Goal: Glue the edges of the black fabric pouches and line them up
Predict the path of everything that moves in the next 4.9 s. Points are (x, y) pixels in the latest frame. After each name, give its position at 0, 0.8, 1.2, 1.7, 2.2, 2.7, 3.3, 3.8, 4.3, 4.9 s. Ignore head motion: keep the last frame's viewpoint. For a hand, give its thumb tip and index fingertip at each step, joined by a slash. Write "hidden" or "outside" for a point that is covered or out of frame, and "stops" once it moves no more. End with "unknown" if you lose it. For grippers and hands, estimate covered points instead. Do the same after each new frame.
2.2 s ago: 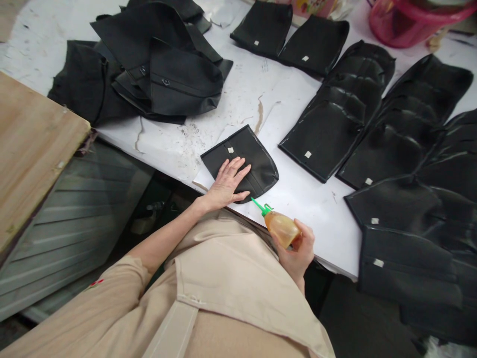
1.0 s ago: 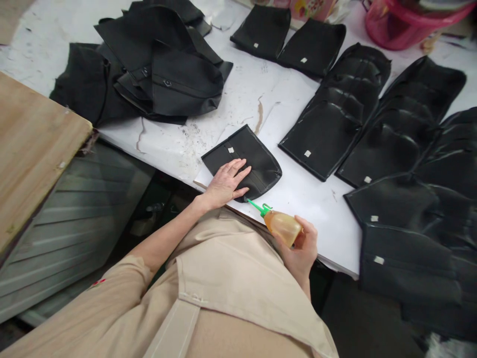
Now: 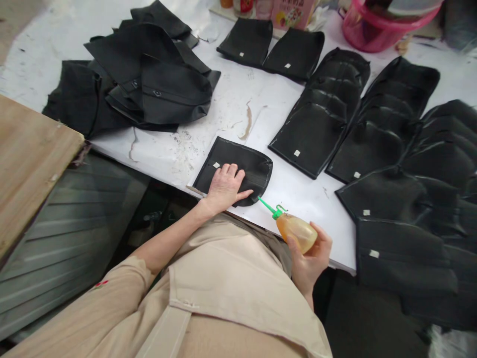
glue squeeze bottle with green nozzle: (295, 231) (284, 234) (283, 235) (284, 235) (284, 236) (287, 235) (280, 237) (277, 236) (266, 234) (253, 231)
left hand: (249, 189)/(242, 174) (250, 199)/(243, 173) (253, 203)/(248, 176) (251, 201)/(249, 176) (251, 202)/(247, 175) (246, 200)/(248, 175) (249, 197)/(248, 176) stops
right hand: (289, 234)/(311, 225) (273, 239)/(297, 229) (271, 238)/(296, 230) (273, 237)/(298, 231) (274, 236)/(297, 229) (276, 238)/(301, 231) (268, 239)/(292, 231) (267, 238)/(290, 230) (257, 240)/(278, 227) (249, 240)/(262, 222)

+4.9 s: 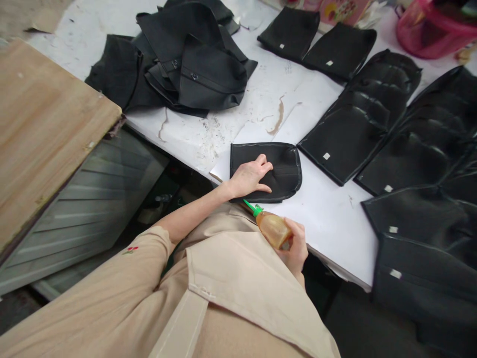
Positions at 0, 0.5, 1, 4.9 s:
glue squeeze bottle with green nozzle: (273, 228) (264, 224) (317, 224) hidden
black fabric pouch: (265, 172) (265, 173) (265, 172) (343, 48)
left hand: (269, 190)/(268, 172) (269, 191)/(268, 172) (252, 170)/(250, 167) (255, 108)/(258, 96)
right hand: (266, 235)/(284, 221) (257, 231)/(272, 215) (330, 228)/(321, 214) unknown

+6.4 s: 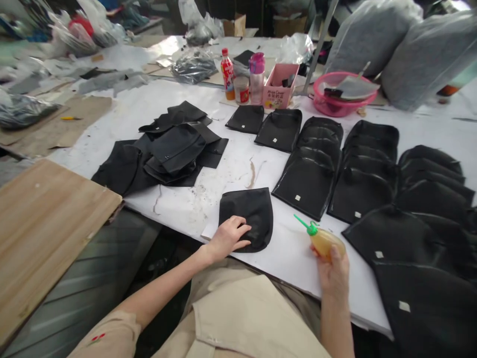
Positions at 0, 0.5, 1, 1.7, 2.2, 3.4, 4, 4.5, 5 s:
glue squeeze bottle with green nozzle: (326, 244) (327, 245) (327, 245) (327, 246) (327, 244) (288, 202) (286, 202) (288, 211) (290, 221)
black fabric pouch: (247, 219) (246, 222) (245, 208) (246, 212) (238, 221) stops
left hand: (249, 242)/(251, 228) (239, 199)/(238, 203) (244, 176)/(245, 177) (235, 187)/(238, 186) (252, 195)/(247, 194) (258, 215)/(257, 198) stops
right hand: (331, 245)/(328, 237) (333, 246)/(328, 238) (332, 246)/(327, 237) (333, 246)/(327, 238) (331, 244)/(328, 238) (281, 205)/(296, 194) (279, 204)/(291, 192) (281, 213)/(294, 200) (282, 224)/(295, 210)

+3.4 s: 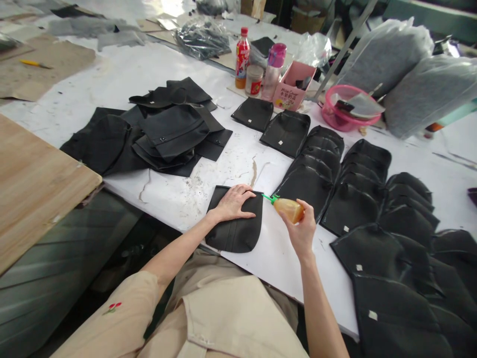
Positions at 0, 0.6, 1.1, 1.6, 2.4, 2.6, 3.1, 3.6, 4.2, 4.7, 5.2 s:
glue squeeze bottle with green nozzle: (288, 209) (287, 209) (288, 218) (289, 228) (290, 247) (290, 250) (289, 257) (288, 263) (286, 272) (286, 262) (291, 263)
left hand: (254, 216)/(255, 198) (254, 216)/(256, 198) (254, 215)/(255, 198) (254, 215)/(255, 198) (253, 215)/(255, 198) (253, 215)/(255, 197) (248, 234)/(252, 221) (246, 231)/(252, 222) stops
right hand: (282, 211)/(296, 201) (280, 210)/(293, 199) (281, 219)/(295, 208) (281, 230)/(295, 218) (283, 249)/(297, 236) (281, 253)/(297, 240) (281, 259)/(296, 246) (280, 267)/(295, 253) (279, 277)/(293, 261) (282, 267)/(293, 252) (286, 270)/(297, 252)

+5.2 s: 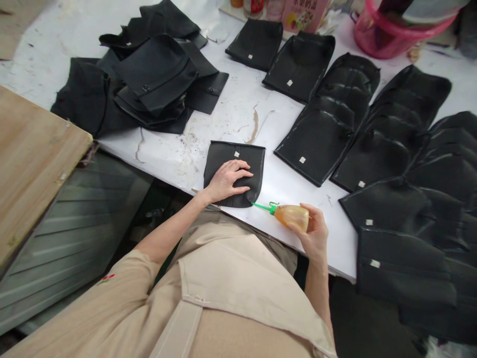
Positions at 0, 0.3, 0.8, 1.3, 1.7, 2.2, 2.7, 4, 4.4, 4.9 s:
glue squeeze bottle with green nozzle: (292, 217) (315, 220) (296, 225) (294, 229) (294, 228) (296, 228) (290, 231) (283, 233) (278, 234) (271, 235)
left hand: (248, 187)/(252, 178) (255, 183)/(255, 173) (257, 181)/(256, 172) (257, 181)/(256, 172) (257, 183)/(256, 172) (255, 186)/(256, 171) (255, 186)/(256, 171) (254, 191)/(256, 173) (249, 195)/(253, 180) (248, 195)/(253, 179)
right hand: (287, 222)/(301, 207) (314, 223)/(320, 212) (290, 228)/(310, 220) (285, 231)/(307, 225) (286, 230)/(308, 224) (285, 231)/(309, 225) (281, 234)/(302, 225) (275, 237)/(295, 226) (269, 238)/(289, 227) (265, 240)/(282, 228)

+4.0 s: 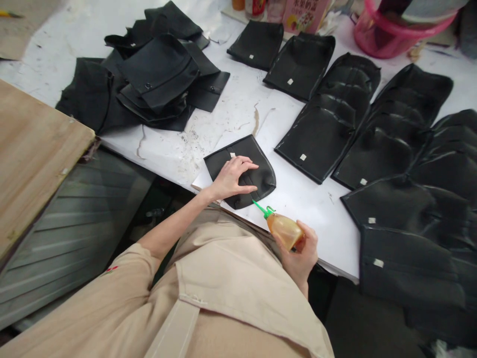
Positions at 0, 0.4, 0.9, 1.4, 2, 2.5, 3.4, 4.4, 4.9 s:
glue squeeze bottle with green nozzle: (284, 230) (279, 231) (272, 232) (272, 228) (269, 233) (274, 230) (295, 231) (289, 237) (293, 240)
left hand: (255, 188)/(256, 170) (249, 193)/(254, 177) (249, 192)/(253, 176) (249, 191)/(253, 176) (249, 190)/(253, 175) (249, 190)/(253, 176) (247, 195)/(252, 173) (256, 193)/(249, 176) (260, 196)/(256, 175)
right hand: (275, 233)/(296, 223) (270, 235)/(290, 224) (265, 237)/(283, 224) (265, 233)/(284, 221) (262, 239)/(281, 224) (266, 234)/(284, 222) (292, 233)/(307, 225) (279, 240)/(303, 232) (282, 242)/(308, 236)

